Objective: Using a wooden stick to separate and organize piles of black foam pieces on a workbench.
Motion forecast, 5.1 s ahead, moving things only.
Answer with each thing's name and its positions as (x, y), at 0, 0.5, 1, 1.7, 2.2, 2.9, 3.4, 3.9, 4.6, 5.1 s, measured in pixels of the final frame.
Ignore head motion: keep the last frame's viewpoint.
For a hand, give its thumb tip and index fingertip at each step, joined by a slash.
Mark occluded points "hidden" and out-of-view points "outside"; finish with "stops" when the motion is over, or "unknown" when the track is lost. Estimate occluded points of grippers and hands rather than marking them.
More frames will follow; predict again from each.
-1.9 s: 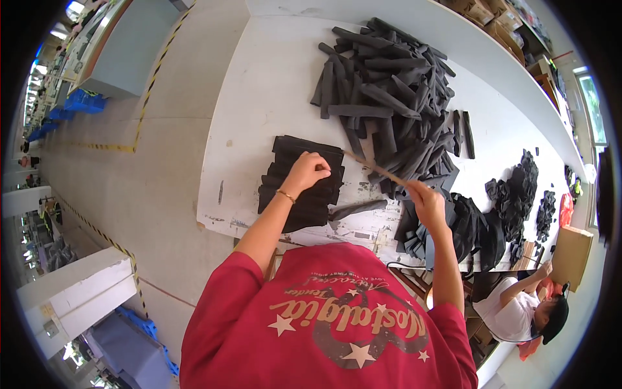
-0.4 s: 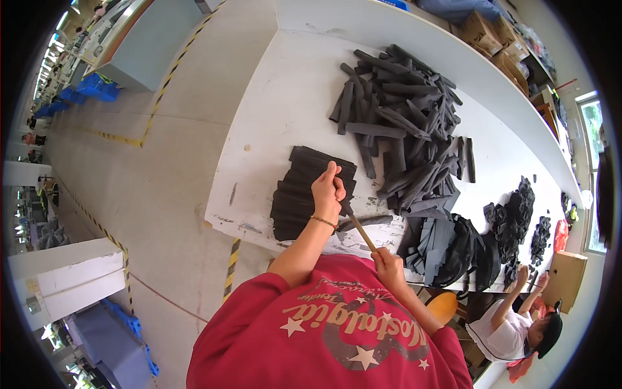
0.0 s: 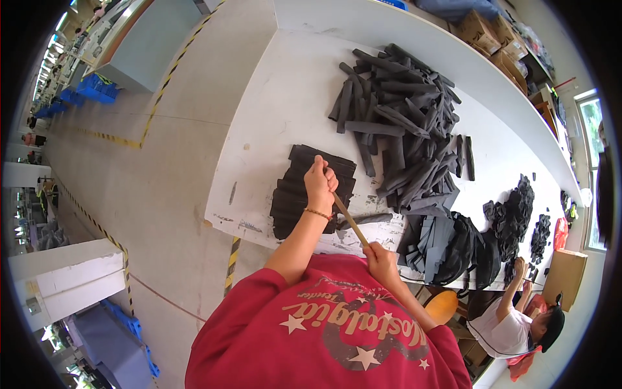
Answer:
wooden stick: (350, 220) (375, 152) (481, 88) (371, 210) (364, 204) (339, 212) (364, 251) (343, 151) (460, 79) (414, 99)
black fabric tube: (327, 175) (360, 194) (437, 122) (312, 63) stops
black fabric tube: hidden hidden hidden (314, 192) (327, 196) (323, 188) (283, 163) (337, 171) (408, 165) hidden
left hand: (318, 154)/(326, 167) (354, 173)/(359, 178) (361, 229)/(358, 231) (331, 189)/(327, 188) (350, 195)/(345, 194) (312, 162)/(319, 167) (268, 140)/(280, 142) (349, 173)/(347, 163) (389, 191)/(392, 201) (327, 207)/(325, 207)
right hand: (367, 250)/(368, 253) (374, 200)/(376, 198) (464, 105)/(460, 115) (404, 226)/(404, 223) (377, 212)/(376, 205) (351, 228)/(352, 227) (384, 276)/(387, 274) (360, 186)/(366, 187) (434, 116)/(436, 120) (426, 140)/(426, 138)

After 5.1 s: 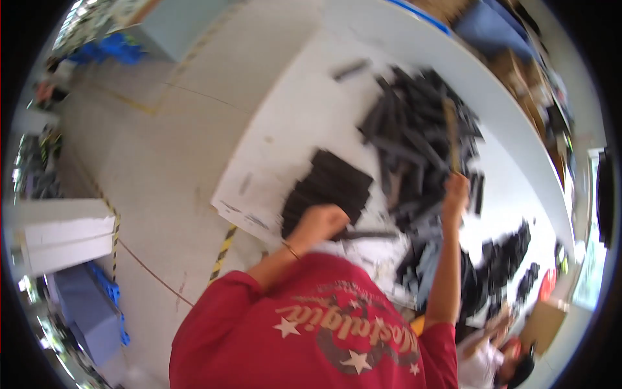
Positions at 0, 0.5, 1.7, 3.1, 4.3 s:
wooden stick: (452, 136) (385, 234) (350, 193) (477, 147) (355, 199)
black fabric tube: hidden (335, 207) (353, 206) (438, 164) (426, 156)
left hand: (346, 221)/(344, 219) (348, 214)/(347, 210) (350, 189)/(356, 190) (367, 247)/(363, 253) (355, 208)/(347, 186)
right hand: (454, 179)/(454, 176) (409, 258)/(410, 256) (362, 231)/(365, 223) (467, 158)/(465, 165) (374, 238)/(368, 223)

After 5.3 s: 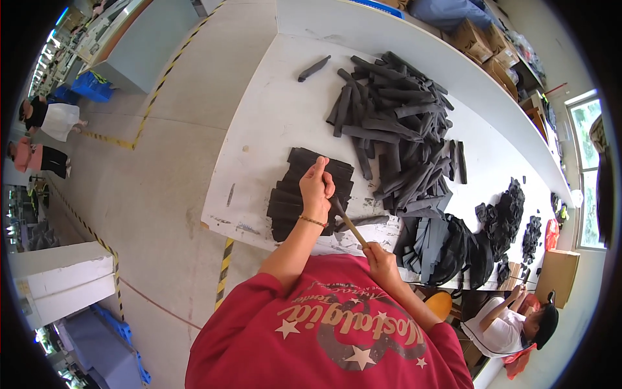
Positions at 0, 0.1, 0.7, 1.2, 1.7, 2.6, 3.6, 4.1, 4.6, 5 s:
wooden stick: (351, 226) (356, 221) (358, 215) (348, 219) (363, 213) (347, 228) (398, 236) (436, 162) (505, 136) (407, 93)
black fabric tube: (332, 197) (339, 191) (342, 180) (323, 173) (347, 166) (312, 174) (354, 215) (363, 171) (424, 184) (378, 184)
left hand: (319, 156)/(328, 160) (315, 155)/(330, 157) (334, 159)/(346, 164) (330, 164)/(336, 173) (347, 173)/(358, 181) (289, 156)/(301, 165) (343, 232)/(336, 221) (348, 183)/(334, 184) (396, 228)/(386, 233) (383, 165)/(380, 151)
right hand: (366, 251)/(367, 247) (368, 247)/(369, 245) (371, 242)/(373, 241) (360, 246)/(365, 244) (367, 232)/(367, 236) (382, 260)/(381, 262) (440, 253)/(436, 253) (416, 209)/(415, 195) (459, 155)/(458, 145) (395, 150)/(398, 166)

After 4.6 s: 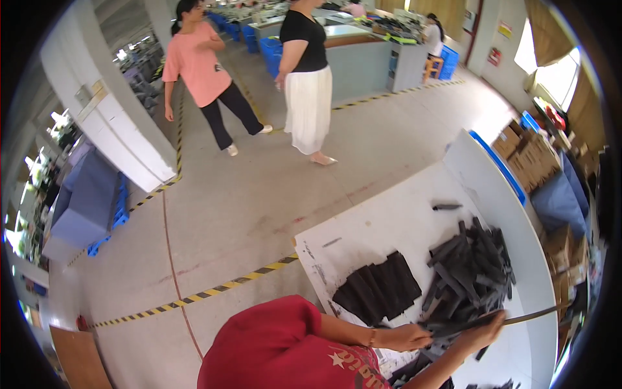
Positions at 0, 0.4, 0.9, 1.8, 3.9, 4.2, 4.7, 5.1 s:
wooden stick: (533, 315) (494, 257) (478, 277) (404, 331) (379, 316) (398, 327) (455, 280) (517, 290)
black fabric tube: (459, 328) (438, 306) (422, 305) (435, 301) stops
black fabric tube: hidden hidden hidden (377, 288) (379, 274) (388, 287) (420, 300) (454, 312)
left hand: (425, 343)/(414, 344) (453, 292)/(456, 284) (442, 281)/(441, 286) (382, 295)/(381, 294) (383, 241)/(385, 252) (390, 259)/(392, 266) (420, 265)/(422, 266) (414, 333)/(402, 341)
right hand: (497, 316)/(499, 310) (466, 288)/(459, 300) (448, 302)/(447, 305) (414, 356)/(415, 353) (382, 350)/(379, 347) (400, 358)/(403, 366) (426, 304)/(426, 314) (484, 303)/(476, 307)

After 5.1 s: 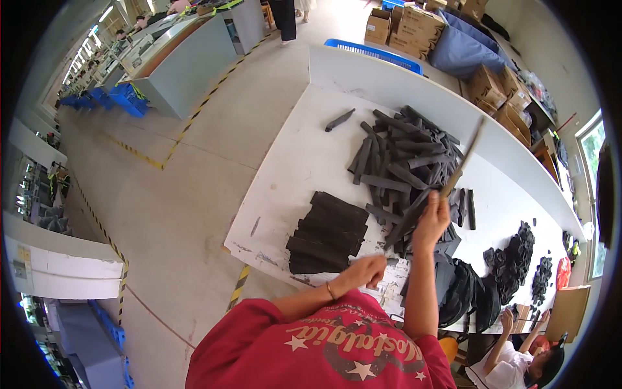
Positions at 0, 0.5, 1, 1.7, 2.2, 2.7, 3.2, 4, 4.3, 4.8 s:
wooden stick: (464, 160) (400, 180) (475, 162) (382, 259) (374, 260) (380, 255) (368, 253) (373, 247) (380, 245) (355, 226)
black fabric tube: (408, 220) (376, 238) (432, 193) hidden hidden hidden hidden hidden hidden hidden
black fabric tube: hidden hidden hidden (330, 237) (329, 236) (330, 232) (332, 230) (330, 224) (332, 221) (354, 222)
left hand: (384, 261)/(378, 274) (373, 209)/(377, 215) (360, 246)/(349, 260) (341, 244)/(339, 240) (340, 243)/(340, 240) (342, 238)/(342, 236) (351, 233)/(352, 231) (343, 229)/(344, 227) (344, 226)/(344, 224) (358, 224)/(350, 210)
right hand: (435, 192)/(429, 202) (387, 225)/(389, 231) (458, 188)/(460, 188) (408, 278)/(408, 276) (402, 278)/(401, 276) (410, 273)/(410, 270) (399, 270)/(399, 266) (406, 267)/(406, 263) (412, 265)/(412, 260) (368, 250)/(366, 244)

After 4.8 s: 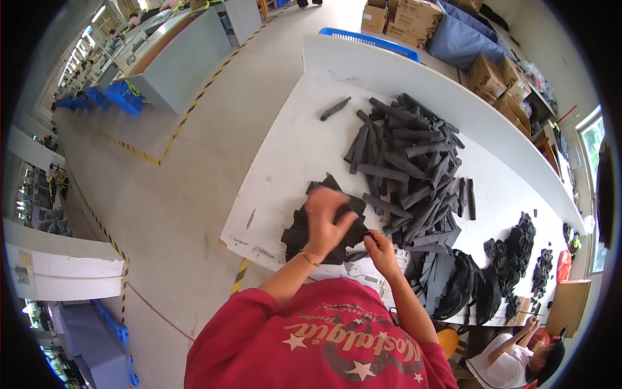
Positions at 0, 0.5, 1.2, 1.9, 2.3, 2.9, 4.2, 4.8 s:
wooden stick: (350, 215) (345, 237) (383, 198) (492, 143) (372, 236) (365, 241) (363, 254) (366, 189)
black fabric tube: (348, 211) (334, 213) (362, 222) (420, 188) (405, 158) stops
black fabric tube: hidden hidden hidden hidden (309, 238) (341, 239) (348, 226) (356, 228)
left hand: (352, 213)/(344, 199) (330, 195)/(336, 196) (338, 189)/(343, 194) (378, 265)/(373, 272) (323, 243)/(322, 241) (361, 238)/(362, 232) (340, 200)/(355, 208) (328, 191)/(336, 196)
right hand: (365, 240)/(363, 234) (352, 253)/(352, 245) (371, 236)/(376, 229) (461, 162)/(450, 167) (406, 251)/(404, 246) (367, 248)/(364, 240) (373, 277)/(369, 279) (359, 237)/(367, 224)

